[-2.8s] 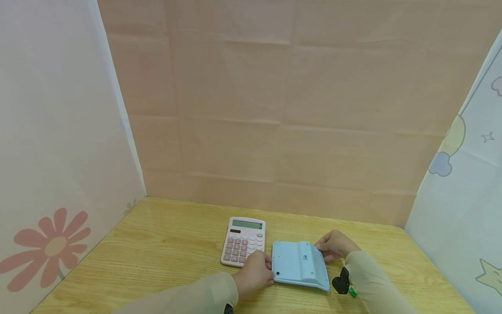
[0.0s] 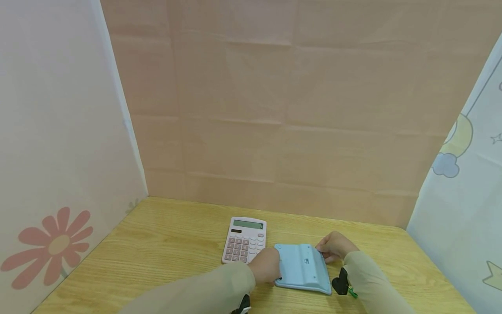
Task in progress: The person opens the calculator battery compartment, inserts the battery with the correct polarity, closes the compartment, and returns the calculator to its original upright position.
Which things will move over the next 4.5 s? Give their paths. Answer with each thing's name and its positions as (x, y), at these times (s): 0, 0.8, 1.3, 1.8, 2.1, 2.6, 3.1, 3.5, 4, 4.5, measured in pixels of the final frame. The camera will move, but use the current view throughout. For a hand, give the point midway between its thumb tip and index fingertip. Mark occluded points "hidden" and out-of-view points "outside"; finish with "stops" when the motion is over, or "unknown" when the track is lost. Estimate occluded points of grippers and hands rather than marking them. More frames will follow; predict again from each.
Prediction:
right hand: (324, 254) (318, 245) (315, 257) (314, 258) (313, 258) (312, 261) (313, 258) (313, 259) (316, 267) (316, 268)

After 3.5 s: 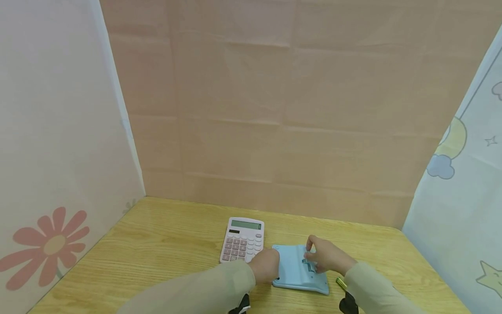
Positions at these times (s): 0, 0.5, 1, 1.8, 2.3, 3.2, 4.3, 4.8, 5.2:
light blue battery cover: (311, 263) (311, 261) (313, 260) (317, 247) (334, 248) (333, 256) (333, 257) (335, 264) (335, 264)
right hand: (311, 259) (313, 266) (314, 268) (322, 251) (340, 251) (338, 262) (337, 263) (346, 264) (347, 280)

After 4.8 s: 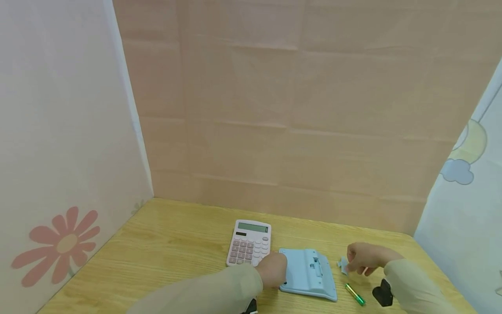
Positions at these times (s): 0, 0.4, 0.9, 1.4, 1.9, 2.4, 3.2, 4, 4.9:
green and gold battery: (355, 295) (355, 295) (358, 296) (328, 267) (320, 263) (318, 266) stops
right hand: (355, 269) (356, 286) (357, 295) (329, 264) (324, 260) (323, 263) stops

